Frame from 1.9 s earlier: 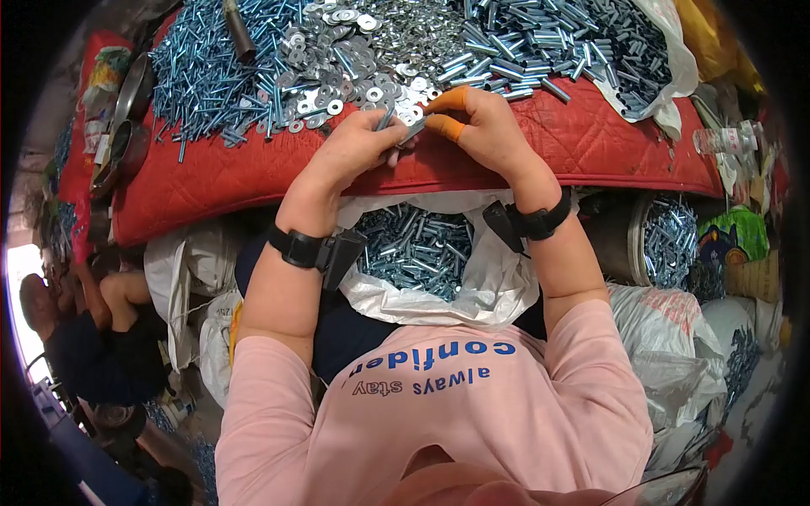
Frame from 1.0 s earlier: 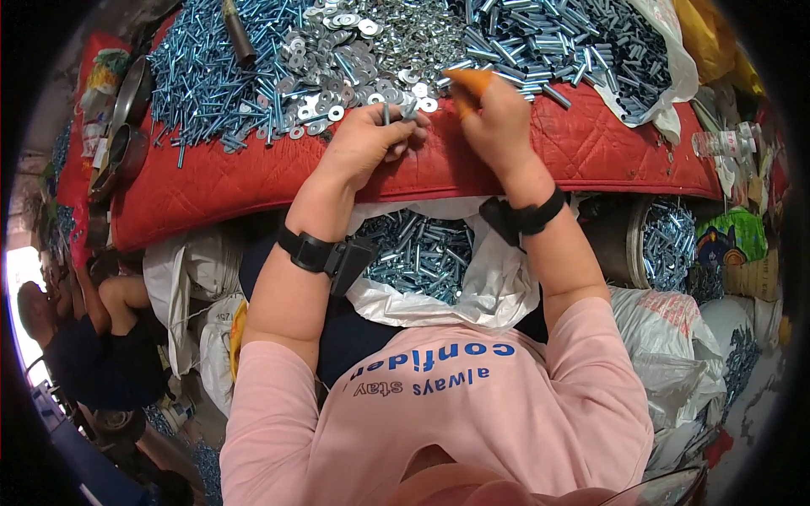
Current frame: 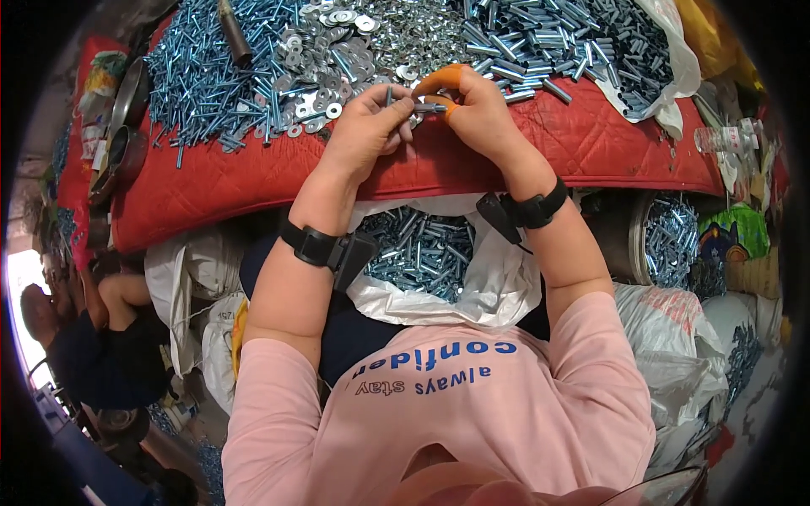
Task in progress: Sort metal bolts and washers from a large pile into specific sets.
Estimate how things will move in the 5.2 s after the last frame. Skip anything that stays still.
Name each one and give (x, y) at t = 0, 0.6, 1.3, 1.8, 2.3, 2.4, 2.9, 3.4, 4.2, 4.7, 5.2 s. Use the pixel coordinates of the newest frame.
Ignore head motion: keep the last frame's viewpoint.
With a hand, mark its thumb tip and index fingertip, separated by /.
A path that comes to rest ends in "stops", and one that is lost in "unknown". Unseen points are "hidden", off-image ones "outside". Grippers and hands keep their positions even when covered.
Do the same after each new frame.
blue bolt with metal sleeve: (428, 108) (413, 92) (418, 104) (419, 113) (416, 113) (419, 111) (423, 114) (421, 124) hidden hidden hidden
blue bolt with metal sleeve: (389, 96) (386, 97) (391, 106) (394, 110) (390, 112) (390, 111) (394, 111) (392, 118) (423, 109) (417, 104) (419, 96)
left hand: (408, 97)/(413, 97) (406, 101)/(412, 105) (408, 109)/(410, 112) (407, 116)/(410, 123) (404, 118)/(408, 122) (406, 118)/(410, 122) (411, 119)/(412, 125) (403, 122)/(410, 129) (417, 112)/(425, 127) (410, 113)/(424, 110) (405, 108)/(410, 111)
right hand: (433, 102)/(423, 89) (452, 90)/(445, 75) (442, 90)/(442, 83) (439, 100)/(441, 93) (445, 96)/(445, 88) (448, 89)/(447, 84) (442, 104)/(442, 97) (435, 116)/(435, 109) (431, 95)/(431, 87) (464, 75)/(455, 67) (458, 88)/(452, 76)

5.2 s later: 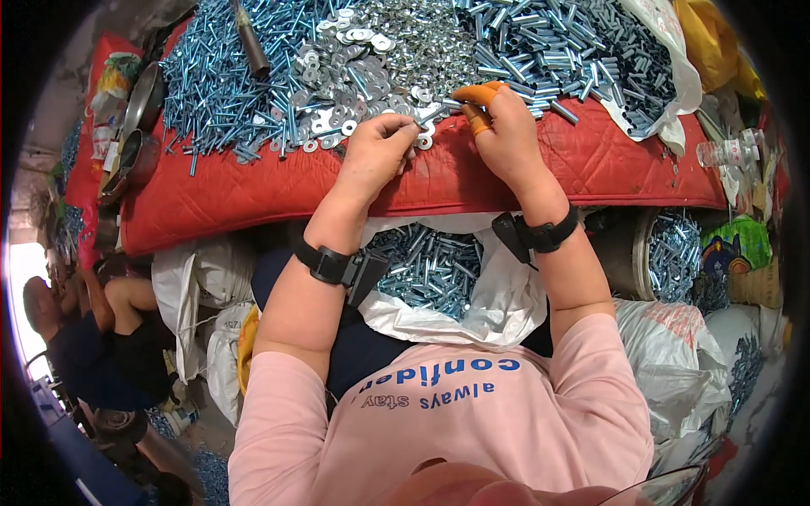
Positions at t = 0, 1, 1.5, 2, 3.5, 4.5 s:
blue bolt with metal sleeve: (430, 115) (424, 119) (429, 131) (433, 135) (433, 139) (436, 142)
left hand: (417, 127)/(421, 129) (413, 130)/(417, 138) (417, 138)/(423, 152) (420, 141)/(423, 156) (421, 145)/(421, 161) (422, 149)/(423, 161)
right hand: (468, 108)/(462, 96) (447, 112)/(442, 100) (451, 120)/(438, 105) (448, 123)/(443, 112) (454, 128)/(453, 117) (459, 123)/(458, 120)

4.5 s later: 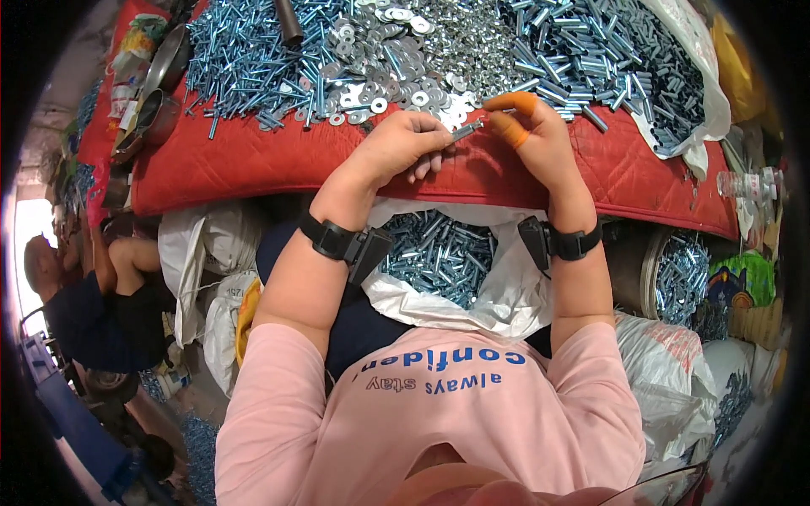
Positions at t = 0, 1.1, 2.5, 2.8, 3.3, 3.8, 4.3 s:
left hand: (450, 136)/(450, 148) (372, 161)/(375, 148) (245, 83)/(236, 87) (267, 97)/(248, 87) (265, 91)/(246, 87) (269, 85)/(249, 83) (275, 78)/(251, 81)
right hand: (490, 114)/(489, 111) (478, 121)/(485, 126) (472, 120)/(480, 127) (471, 129)/(481, 134) (467, 123)/(480, 131) stops

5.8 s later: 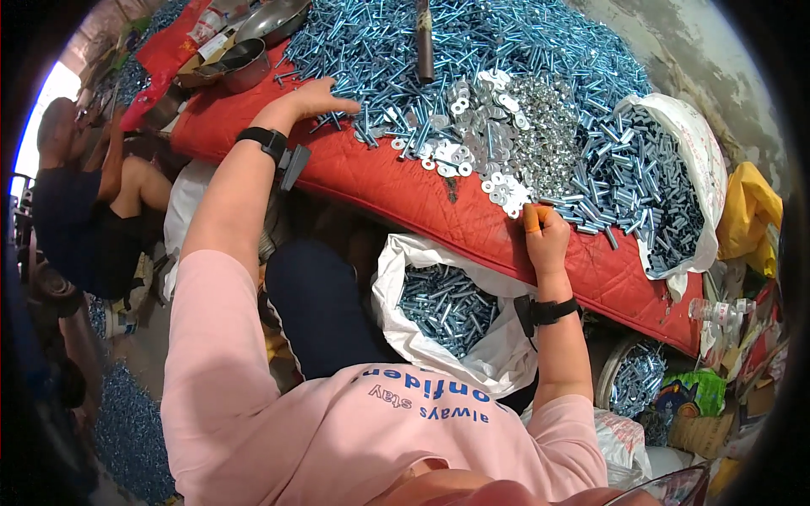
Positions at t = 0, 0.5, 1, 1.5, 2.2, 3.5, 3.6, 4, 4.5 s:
handful of blue bolts: hidden hidden hidden hidden (353, 81) (363, 71) (358, 69) (352, 88) (497, 173)
left hand: (352, 108)/(334, 86) (349, 113)/(341, 84) (358, 100)/(345, 77) (353, 95)/(348, 82) (348, 90)/(347, 81) (372, 50)/(372, 57) (373, 54)/(372, 59) (371, 92)/(379, 86) (513, 185)/(518, 177)
right hand: (524, 208)/(529, 214) (524, 206)/(529, 212) (526, 208)/(531, 216) (525, 208)/(530, 215) (524, 209)/(529, 215) (525, 207)/(528, 214) (523, 207)/(527, 214) (528, 212)/(531, 211) (519, 174)/(516, 162)

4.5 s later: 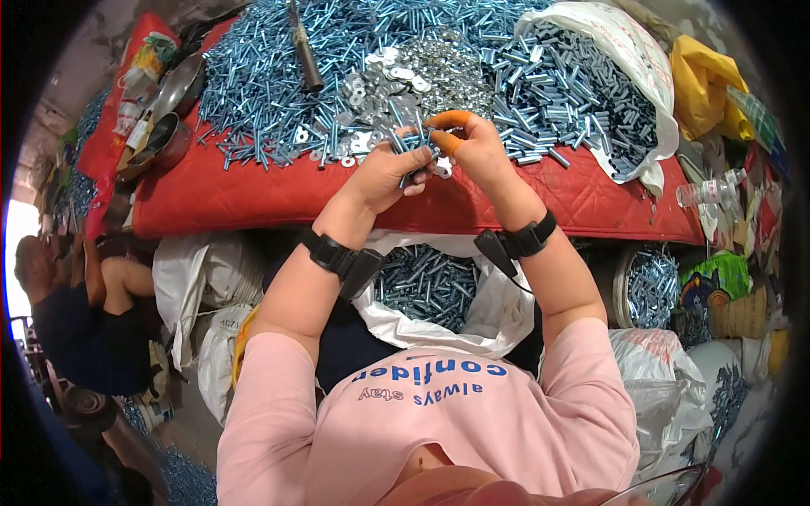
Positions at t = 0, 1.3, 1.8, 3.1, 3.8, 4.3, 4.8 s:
handful of blue bolts: (411, 144) (400, 149) (395, 139) (381, 136) (396, 146) (392, 141) (400, 150)
left hand: (428, 148)/(434, 139) (402, 125)/(411, 126) (392, 116)/(412, 117) (378, 111)/(388, 116) (392, 130)/(405, 124) (416, 158)/(417, 129) (415, 170)/(427, 142)
right hand: (433, 136)/(428, 126) (408, 116)/(402, 99) (420, 91)/(421, 93) (400, 156)/(392, 138) (412, 100)/(411, 92) (414, 134)/(398, 121) (412, 146)/(407, 133)

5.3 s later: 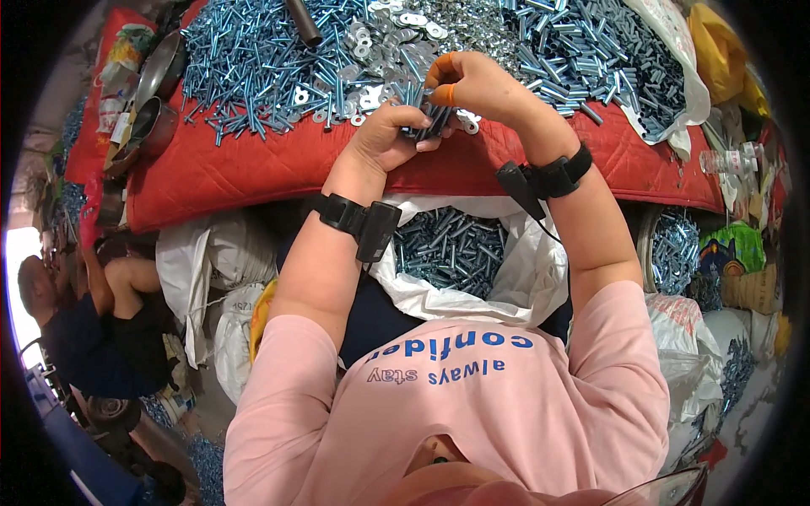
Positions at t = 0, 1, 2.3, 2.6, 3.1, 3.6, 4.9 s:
handful of blue bolts: (425, 114) (418, 107) (401, 108) (400, 109) (416, 112) (423, 124) (439, 156)
left hand: (424, 123)/(449, 101) (439, 106)/(439, 97) (400, 86)/(407, 80) (394, 84)/(403, 81) (435, 110)/(430, 96) (442, 118)/(439, 102) (457, 143)/(459, 134)
right hand: (435, 99)/(431, 89) (428, 79)/(421, 61) (432, 125)/(424, 106) (420, 120)/(421, 105) (402, 104)/(396, 90) (417, 92)/(410, 81) (430, 114)/(414, 107)

